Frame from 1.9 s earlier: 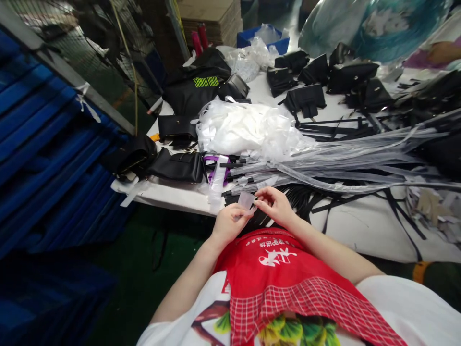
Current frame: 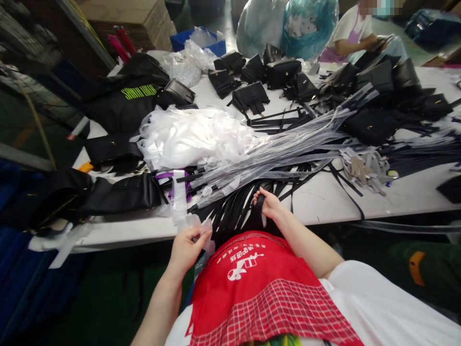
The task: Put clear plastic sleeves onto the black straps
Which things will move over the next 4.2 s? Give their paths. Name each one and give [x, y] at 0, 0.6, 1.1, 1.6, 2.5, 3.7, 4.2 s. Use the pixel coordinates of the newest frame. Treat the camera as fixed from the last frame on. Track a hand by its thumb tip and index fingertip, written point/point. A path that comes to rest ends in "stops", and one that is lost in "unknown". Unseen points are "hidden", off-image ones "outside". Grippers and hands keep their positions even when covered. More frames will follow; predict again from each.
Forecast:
clear plastic sleeve: [205, 238] [186, 243] [204, 246] [200, 245] [198, 243] [192, 236] [197, 238]
long black strap: [259, 208] [235, 179] [217, 188] [219, 196] [221, 197] [201, 208] [212, 191]
left hand: [210, 232]/[211, 236] [186, 232]/[187, 232] [217, 251]/[213, 256] [209, 252]/[211, 257] [205, 252]/[208, 256] [200, 244]/[201, 256] [205, 249]/[204, 255]
right hand: [257, 185]/[258, 195] [206, 204]/[198, 218] [204, 182]/[199, 190] [205, 208]/[207, 212] [235, 165]/[225, 183] [208, 218]/[213, 221] [211, 200]/[210, 200]

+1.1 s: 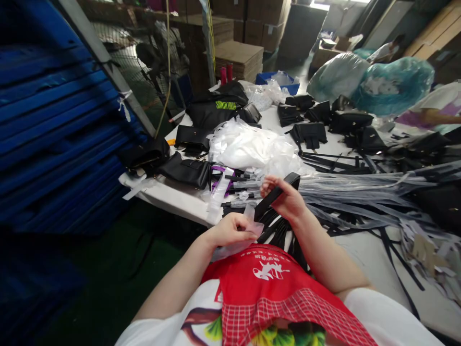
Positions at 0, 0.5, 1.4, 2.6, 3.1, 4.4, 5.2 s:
clear plastic sleeve: [249, 231] [244, 229] [240, 228] [239, 220] [240, 224] [249, 222] [250, 214]
long black strap: [279, 189] [275, 198] [281, 198] [254, 202] [271, 191] [254, 209] [284, 176]
left hand: [260, 239]/[252, 244] [252, 237]/[248, 244] [244, 237]/[243, 243] [244, 229]/[239, 240] [244, 235]/[240, 240] [248, 228]/[254, 217] unknown
right hand: [273, 180]/[263, 185] [262, 201]/[257, 207] [311, 177]/[291, 188] [260, 211]/[258, 216] [271, 197]/[267, 198] [252, 204]/[245, 208] [276, 166]/[264, 177]

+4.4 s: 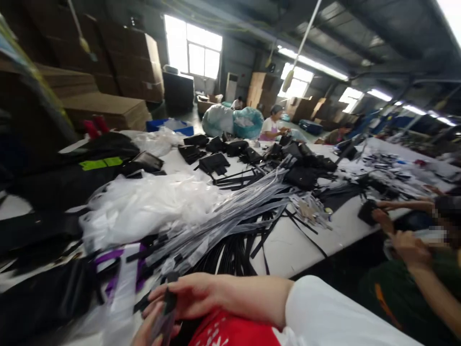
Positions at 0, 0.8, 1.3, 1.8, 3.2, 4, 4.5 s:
clear plastic sleeve: [164, 329] [159, 318] [156, 311] [162, 305] outside [171, 308] [168, 319]
long black strap: [170, 296] [189, 232] [179, 255] [180, 254] [193, 264] [192, 246] [190, 266]
right hand: [164, 293]/[159, 304] [173, 228]/[164, 248] [159, 265]/[142, 283] [160, 252]/[153, 264] [195, 219]/[191, 227] [171, 248]/[168, 258] [186, 231]/[183, 238]

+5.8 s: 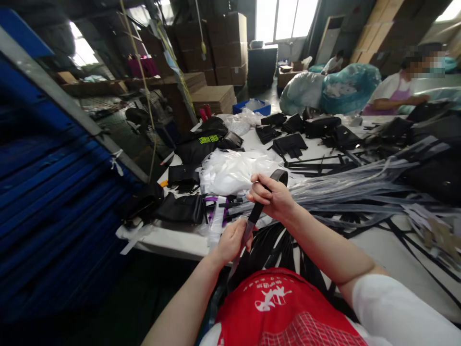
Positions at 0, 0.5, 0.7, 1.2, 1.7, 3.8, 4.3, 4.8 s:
clear plastic sleeve: [241, 250] [215, 253] [216, 234] [224, 233] [233, 241] [223, 213] [274, 183] [285, 182]
long black strap: [255, 213] [231, 188] [221, 191] [234, 191] [237, 222] [223, 213] [274, 183] [285, 182]
left hand: [246, 219]/[255, 231] [226, 170]/[243, 186] [220, 131]/[241, 161] [234, 157]/[250, 174] [246, 155]/[260, 174] unknown
right hand: [257, 173]/[253, 180] [247, 81]/[247, 94] [218, 89]/[218, 112] [244, 103]/[224, 141] [241, 135]/[224, 161] [364, 164]/[358, 160] [408, 114]/[410, 116] [337, 153]/[338, 151]

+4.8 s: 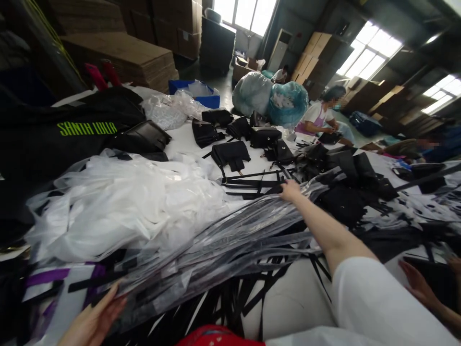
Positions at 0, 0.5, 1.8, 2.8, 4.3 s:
clear plastic sleeve: [212, 231] [225, 229] hidden hidden hidden
long black strap: [212, 231] [225, 229] hidden hidden hidden
clear plastic sleeve: hidden hidden hidden [93, 263] [114, 247]
left hand: [118, 288]/[118, 282] [98, 298]/[99, 297] [144, 244]/[151, 242] [75, 274]/[80, 271] [110, 245]/[108, 255]
right hand: [279, 187]/[280, 183] [228, 280]/[226, 273] outside [105, 259]/[118, 262] [113, 253]/[133, 251]

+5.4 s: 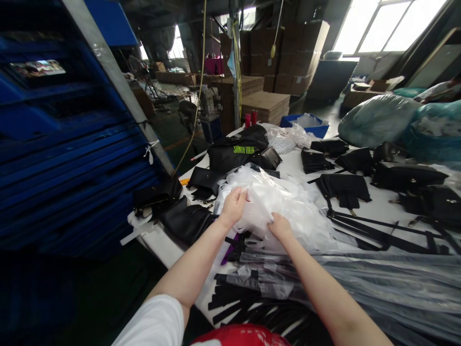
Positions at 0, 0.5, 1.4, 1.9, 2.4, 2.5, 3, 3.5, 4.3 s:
clear plastic sleeve: [252, 207] [69, 205] [92, 339] [115, 325] outside outside [210, 342] outside outside
left hand: [245, 193]/[246, 201] outside [46, 333]/[58, 334] [65, 333]/[58, 341] outside outside [204, 344]/outside outside outside
right hand: [270, 222]/[268, 219] [280, 219]/[277, 214] outside [233, 341]/[240, 345] outside outside/[220, 340] [208, 345]/[217, 345] [207, 340]/[220, 344] [206, 342]/outside

